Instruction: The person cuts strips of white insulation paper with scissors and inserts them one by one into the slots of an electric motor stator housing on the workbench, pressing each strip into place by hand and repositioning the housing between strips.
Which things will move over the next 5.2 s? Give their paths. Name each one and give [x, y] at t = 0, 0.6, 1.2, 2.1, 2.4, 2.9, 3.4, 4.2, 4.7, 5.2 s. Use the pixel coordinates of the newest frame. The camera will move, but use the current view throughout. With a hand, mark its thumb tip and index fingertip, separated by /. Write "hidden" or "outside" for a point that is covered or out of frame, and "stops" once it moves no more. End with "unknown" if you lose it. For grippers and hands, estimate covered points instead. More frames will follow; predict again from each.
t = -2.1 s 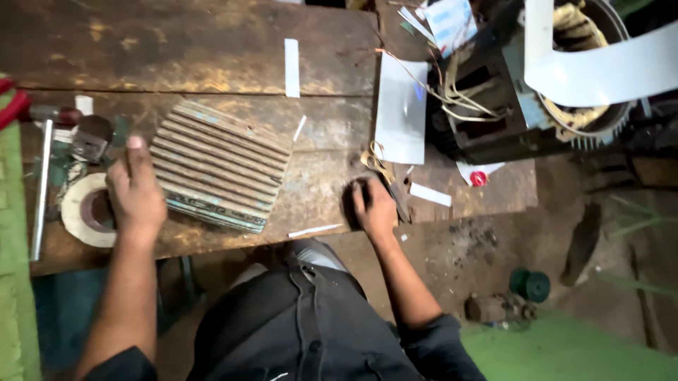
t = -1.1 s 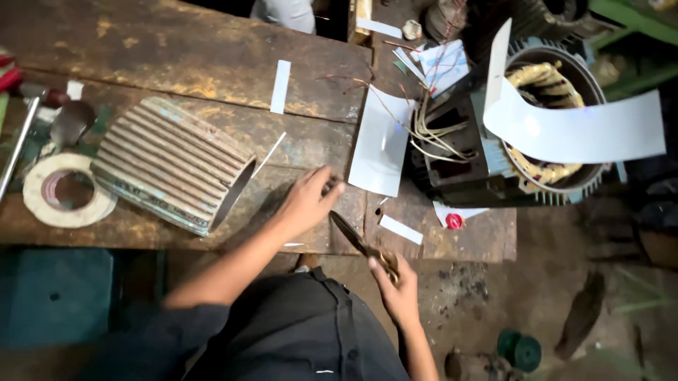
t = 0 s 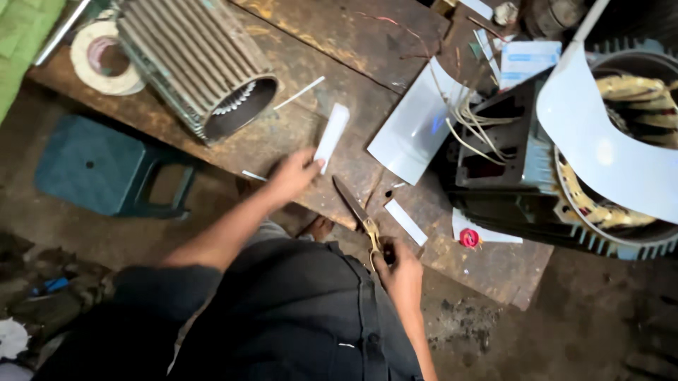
brass-handled scissors: [367, 223] [353, 195] stops
white insulation paper strip: [332, 137] [337, 165] [323, 173] [342, 206] [320, 209] [245, 174] [215, 169] [197, 170] [204, 176] [192, 173]
left hand: [322, 164]/[323, 161] [327, 186]/[328, 187] [318, 195]/[318, 192] [317, 220]/[317, 210] [322, 205]/[320, 191] [265, 173]/[269, 164] [240, 161]/[252, 149] [217, 186]/[233, 157] [223, 181]/[229, 171] [221, 175]/[227, 172]
right hand: [376, 255]/[384, 243] [360, 222]/[367, 209] [360, 221]/[367, 209] [372, 187]/[382, 168] [338, 196]/[341, 190] [271, 194]/[274, 181] [273, 177]/[278, 171] [243, 190]/[250, 184] [246, 194]/[257, 195] [227, 198]/[237, 192]

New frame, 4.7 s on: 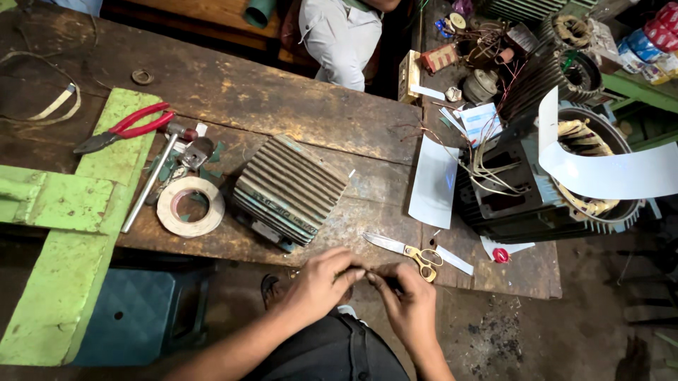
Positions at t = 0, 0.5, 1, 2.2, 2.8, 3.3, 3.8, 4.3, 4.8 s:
brass-handled scissors: [407, 251] [407, 251] [407, 251] [412, 245] [433, 246] [397, 256] [392, 249] stops
white insulation paper strip: [366, 272] [364, 272] [367, 267] [340, 228] [352, 233] [356, 227] stops
left hand: [360, 273]/[361, 264] [356, 269]/[360, 265] [371, 275]/[366, 261] [366, 243]/[368, 239] [363, 267]/[369, 247] [366, 257]/[370, 243] stops
right hand: [372, 278]/[382, 276] [371, 284]/[378, 277] [384, 273]/[386, 267] [386, 257]/[405, 255] [420, 243]/[438, 236] [382, 271]/[397, 263] [385, 246]/[393, 238] stops

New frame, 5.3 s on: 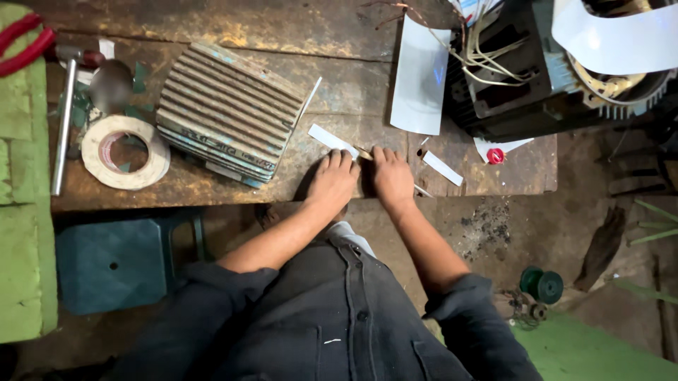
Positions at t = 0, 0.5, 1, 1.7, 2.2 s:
brass-handled scissors: [381, 164] [389, 188] [403, 182] [381, 167] [380, 177]
white insulation paper strip: [334, 142] [360, 161] [367, 187] [333, 146] [333, 148]
left hand: [348, 176]/[348, 164] [364, 207]/[374, 202] [371, 166]/[366, 158] [358, 190]/[356, 158] [346, 182]/[349, 170]
right hand: [374, 161]/[375, 151] [375, 168]/[367, 179] [377, 170]/[379, 164] [372, 163]/[378, 152] [372, 165]/[373, 157]

